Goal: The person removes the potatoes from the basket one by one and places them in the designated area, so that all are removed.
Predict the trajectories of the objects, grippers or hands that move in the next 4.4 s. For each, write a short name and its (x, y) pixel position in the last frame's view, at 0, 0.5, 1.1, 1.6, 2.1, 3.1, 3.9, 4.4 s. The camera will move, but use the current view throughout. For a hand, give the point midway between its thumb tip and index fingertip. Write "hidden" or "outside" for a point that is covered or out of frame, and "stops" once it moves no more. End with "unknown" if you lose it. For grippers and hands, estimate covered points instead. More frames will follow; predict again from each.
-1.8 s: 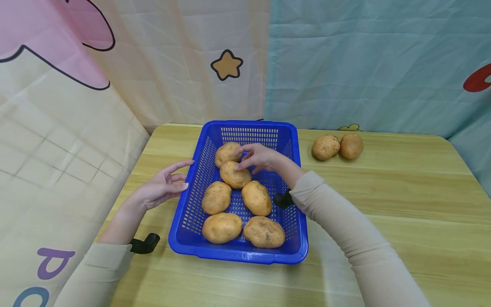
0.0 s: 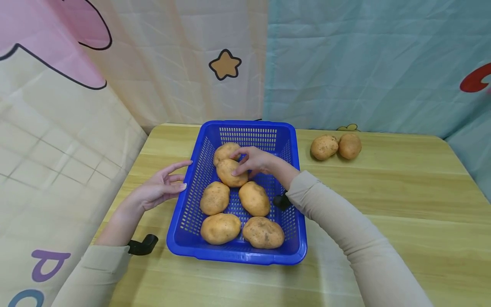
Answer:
large yellow-brown potato: (232, 173) (231, 170) (230, 166) (229, 162) (231, 160) (249, 153) (266, 150) (280, 151)
right hand: (229, 167) (228, 163) (228, 158) (228, 155) (231, 151) (251, 144) (270, 141) (284, 142)

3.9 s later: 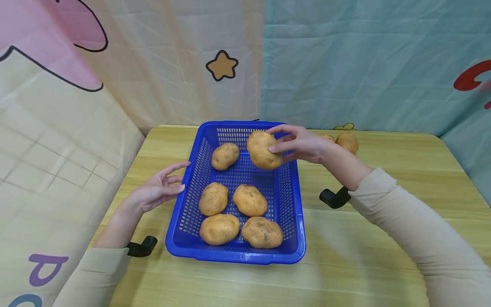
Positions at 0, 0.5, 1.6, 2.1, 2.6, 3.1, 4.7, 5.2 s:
large yellow-brown potato: (264, 150) (278, 151) (311, 152) (328, 152) (345, 152) (362, 150) (374, 158) (373, 154)
right hand: (268, 141) (281, 142) (316, 144) (335, 146) (355, 145) (375, 143) (386, 153) unknown

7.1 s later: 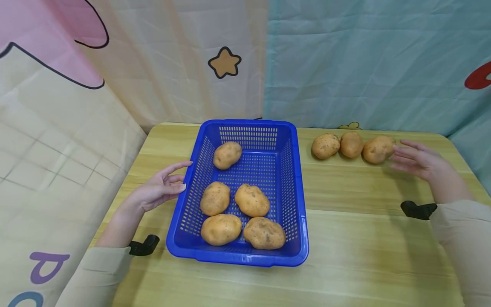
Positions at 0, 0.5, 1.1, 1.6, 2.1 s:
right hand: (397, 143) (390, 134) (354, 126) (310, 122) (276, 119)

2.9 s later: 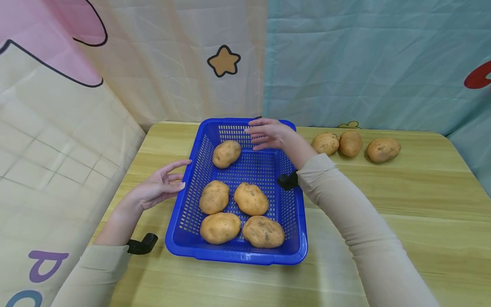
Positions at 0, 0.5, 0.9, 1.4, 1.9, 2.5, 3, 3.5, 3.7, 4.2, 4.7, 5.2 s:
oval yellow-brown potato: (226, 154) (226, 154) (226, 154) (224, 155) (223, 158) (222, 158) (224, 153) (224, 150) (225, 149) (227, 147) (234, 146) (251, 145)
right hand: (246, 127) (235, 141) (231, 145) (226, 145) (223, 147) (220, 147) (224, 141) (225, 139) (226, 136) (229, 133) (236, 131) (254, 130)

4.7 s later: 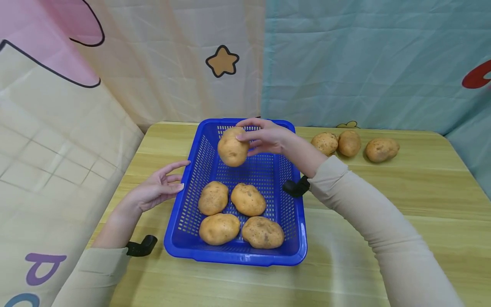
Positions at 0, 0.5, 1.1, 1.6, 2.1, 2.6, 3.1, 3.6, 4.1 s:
oval yellow-brown potato: (233, 147) (250, 145) (271, 150) (290, 155) (307, 164) (315, 170) (325, 175) stops
right hand: (235, 131) (253, 130) (274, 135) (295, 139) (312, 148) (320, 154) (331, 163) (334, 167) (336, 164)

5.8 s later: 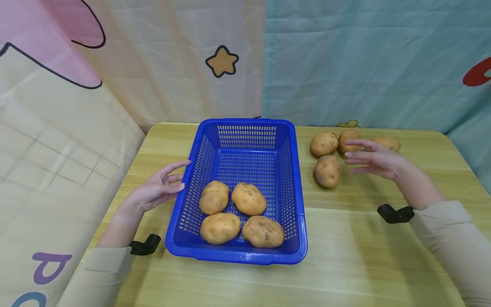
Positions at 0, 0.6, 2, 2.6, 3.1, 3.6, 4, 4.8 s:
right hand: (347, 148) (338, 137) (249, 136) (234, 164) (235, 176) (238, 188) (238, 191) (237, 192)

